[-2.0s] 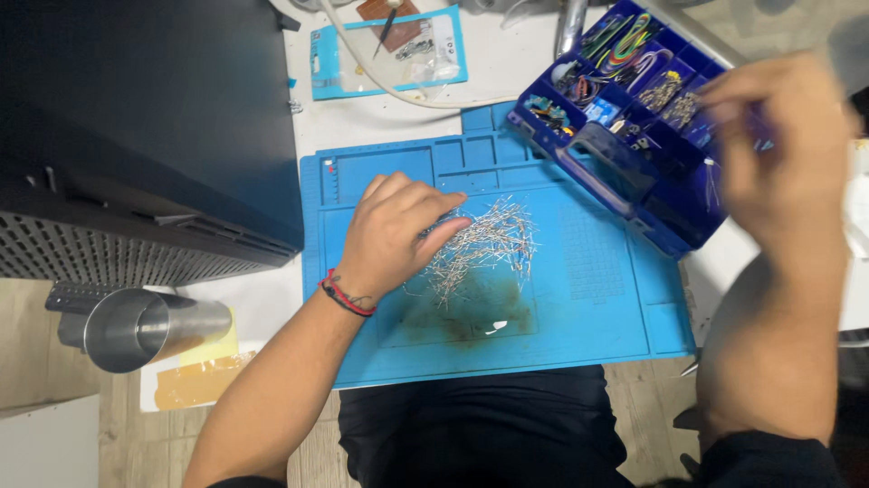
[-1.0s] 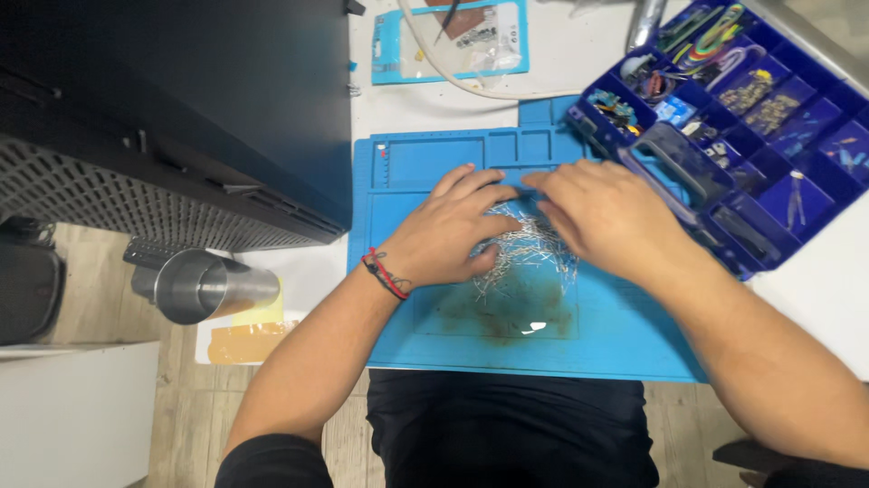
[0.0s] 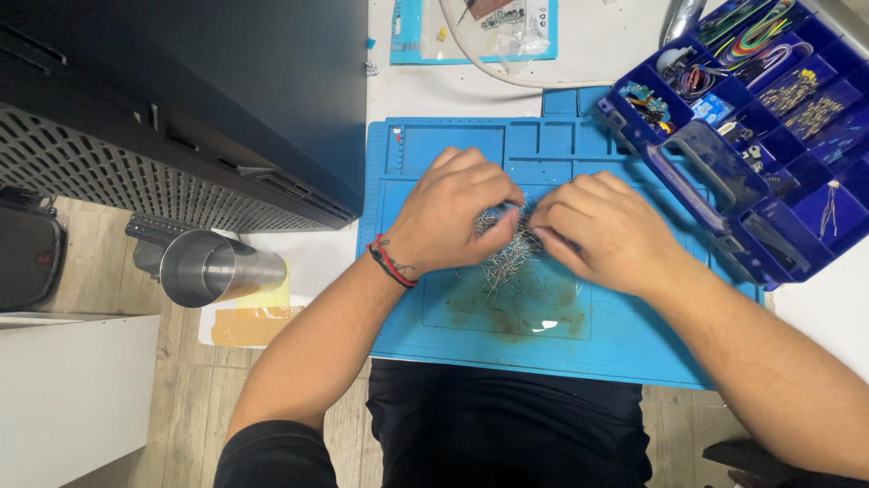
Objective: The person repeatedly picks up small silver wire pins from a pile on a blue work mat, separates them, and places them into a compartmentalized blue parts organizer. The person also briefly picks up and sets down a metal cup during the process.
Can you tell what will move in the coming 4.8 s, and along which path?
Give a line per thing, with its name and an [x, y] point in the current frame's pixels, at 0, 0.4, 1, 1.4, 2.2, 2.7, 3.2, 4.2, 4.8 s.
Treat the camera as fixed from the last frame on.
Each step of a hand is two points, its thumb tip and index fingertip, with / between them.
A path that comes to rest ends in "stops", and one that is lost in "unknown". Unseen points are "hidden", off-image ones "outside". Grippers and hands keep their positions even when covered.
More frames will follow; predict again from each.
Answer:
small silver wire pin: [527, 217] [546, 213] [546, 218] [548, 219] [553, 215] [554, 216] [554, 215] [568, 191] [809, 80]
left hand: [515, 209]/[517, 206] [534, 214]/[536, 210] [537, 216]/[540, 216] [537, 216]/[539, 216] [547, 223]/[553, 220] [545, 223]/[550, 220] [545, 221]/[550, 218] [536, 209]/[540, 189] [506, 192]/[520, 159]
right hand: [534, 228]/[546, 228] [550, 217]/[550, 210] [551, 217]/[549, 212] [551, 221]/[552, 215] [549, 211]/[555, 215] [550, 211]/[557, 215] [550, 207]/[558, 214] [617, 176]/[600, 178] [862, 74]/[843, 54]

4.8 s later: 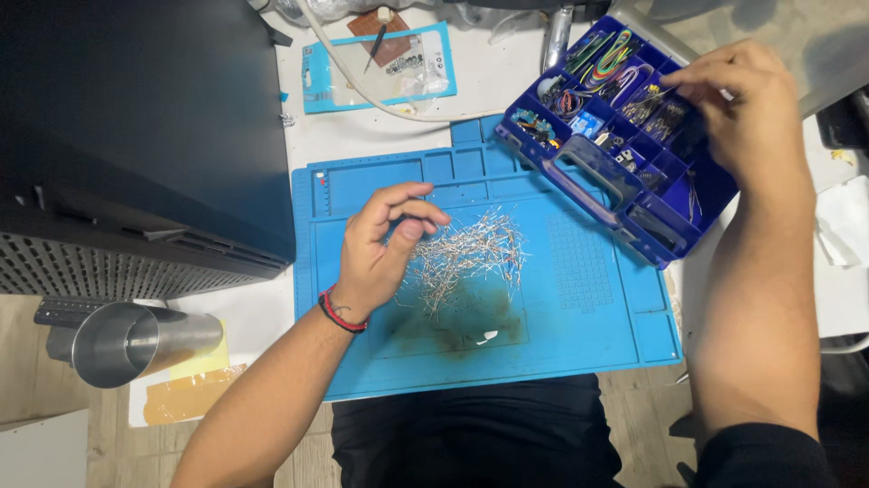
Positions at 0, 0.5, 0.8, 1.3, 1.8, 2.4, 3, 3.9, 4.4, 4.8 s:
left hand: [415, 222]/[426, 191] [424, 238]/[453, 232] [383, 225]/[400, 221] [377, 230]/[372, 229] [396, 228]/[414, 226] [414, 227]/[415, 229] [432, 233]/[427, 237] [456, 237]/[451, 240] stops
right hand: [690, 87]/[672, 73] [630, 128]/[638, 100] [495, 227]/[491, 200] [471, 242]/[464, 221] [471, 231]/[464, 218] [469, 225]/[466, 217] [471, 224]/[468, 217] [467, 243]/[466, 239] [473, 239]/[472, 244] [485, 234]/[485, 238]

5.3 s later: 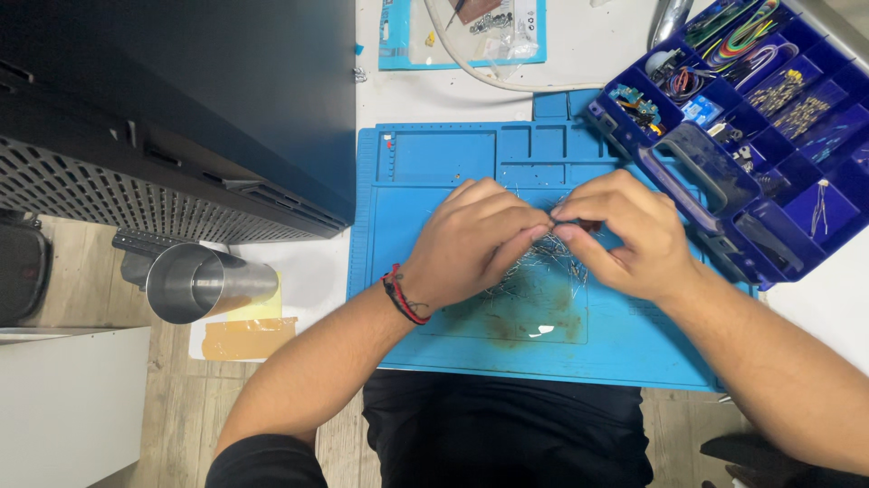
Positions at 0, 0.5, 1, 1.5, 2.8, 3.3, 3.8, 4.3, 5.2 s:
left hand: [541, 229]/[550, 225] [542, 236]/[552, 240] [547, 240]/[559, 244] [541, 229]/[561, 229] [546, 232]/[560, 225] [543, 229]/[546, 218] [542, 228]/[542, 226] [540, 228]/[550, 219] [535, 230]/[542, 227]

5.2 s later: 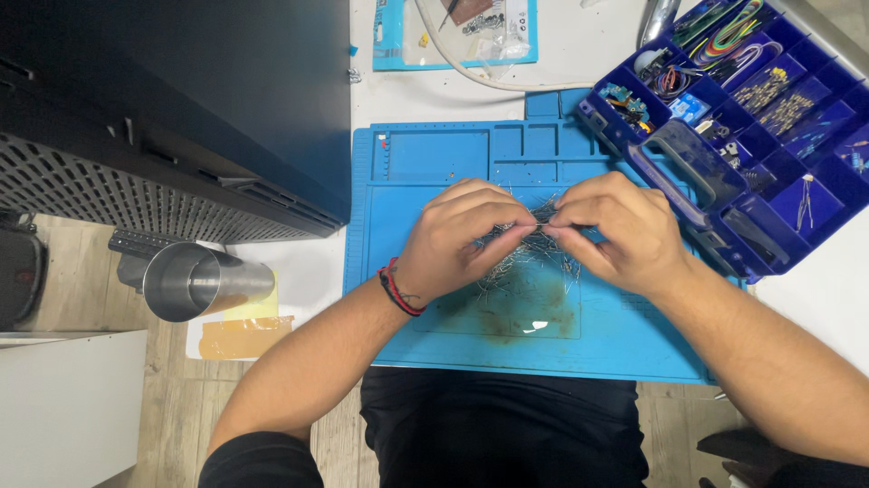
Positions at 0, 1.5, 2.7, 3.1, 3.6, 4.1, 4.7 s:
stainless steel cup: [205, 281] [205, 281] [205, 285] [272, 340] [520, 463] [547, 453] [544, 448]
left hand: [526, 226]/[533, 223] [528, 236]/[531, 215] [266, 282]/[175, 283] [344, 346]/[238, 317] [498, 475]/[491, 395] [521, 485]/[540, 478] outside
right hand: [549, 221]/[553, 222] outside [530, 228]/[532, 223] [530, 227]/[525, 214] stops

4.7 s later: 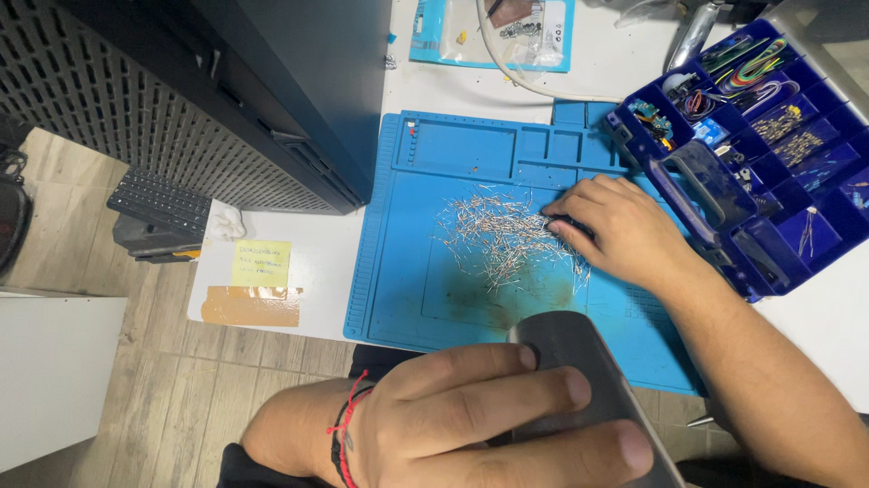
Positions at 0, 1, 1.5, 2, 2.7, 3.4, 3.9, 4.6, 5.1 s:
stainless steel cup: [587, 404] [575, 394] [300, 305] [252, 252] [250, 247] [252, 239] stops
small silver wire pin: hidden hidden hidden [545, 215] [549, 212] [553, 209] [548, 218] [555, 205] [592, 195]
left hand: [560, 479]/[623, 464] [568, 454]/[571, 427] [369, 326]/[270, 271] [307, 265]/[224, 243] [318, 258]/[232, 237] [271, 289]/[162, 265] [514, 245]/[534, 202] [544, 208]/[549, 203] [536, 202]/[540, 200]
right hand: [551, 227]/[547, 215] [543, 263]/[544, 219] [546, 234]/[551, 229] [550, 217]/[552, 217] [557, 212]/[551, 198] [562, 213]/[556, 188] [555, 220]/[556, 189] [560, 207]/[561, 201] [628, 183]/[614, 187]

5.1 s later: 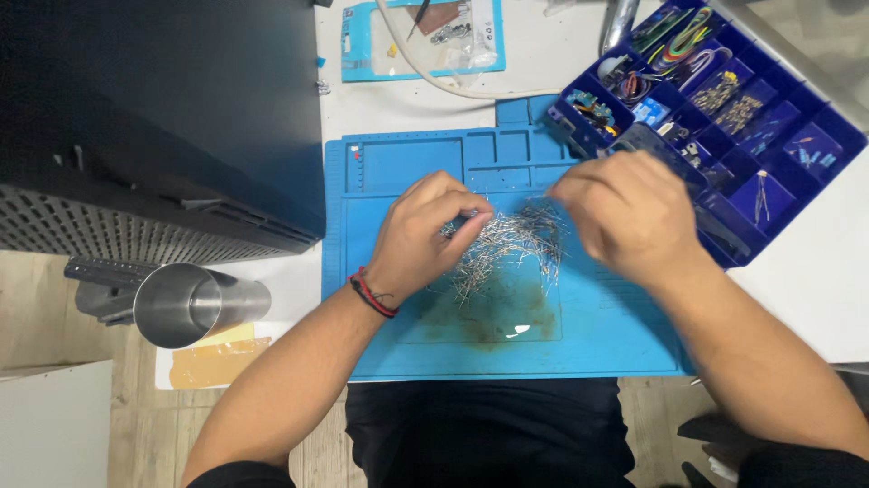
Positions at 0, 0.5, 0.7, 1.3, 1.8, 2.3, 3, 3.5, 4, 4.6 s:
small silver wire pin: [539, 199] [754, 81] hidden hidden hidden hidden hidden hidden hidden hidden
left hand: [486, 214]/[489, 212] [485, 211]/[485, 209] [490, 230]/[493, 219] [486, 244]/[486, 240] [496, 233]/[491, 233] [502, 237]/[499, 238] stops
right hand: [573, 182]/[560, 189] [796, 62]/[782, 63] [798, 57]/[799, 24] [553, 212]/[555, 183] [511, 233]/[509, 221] [509, 241]/[521, 245] [512, 244]/[520, 249] [514, 243]/[517, 244] stops

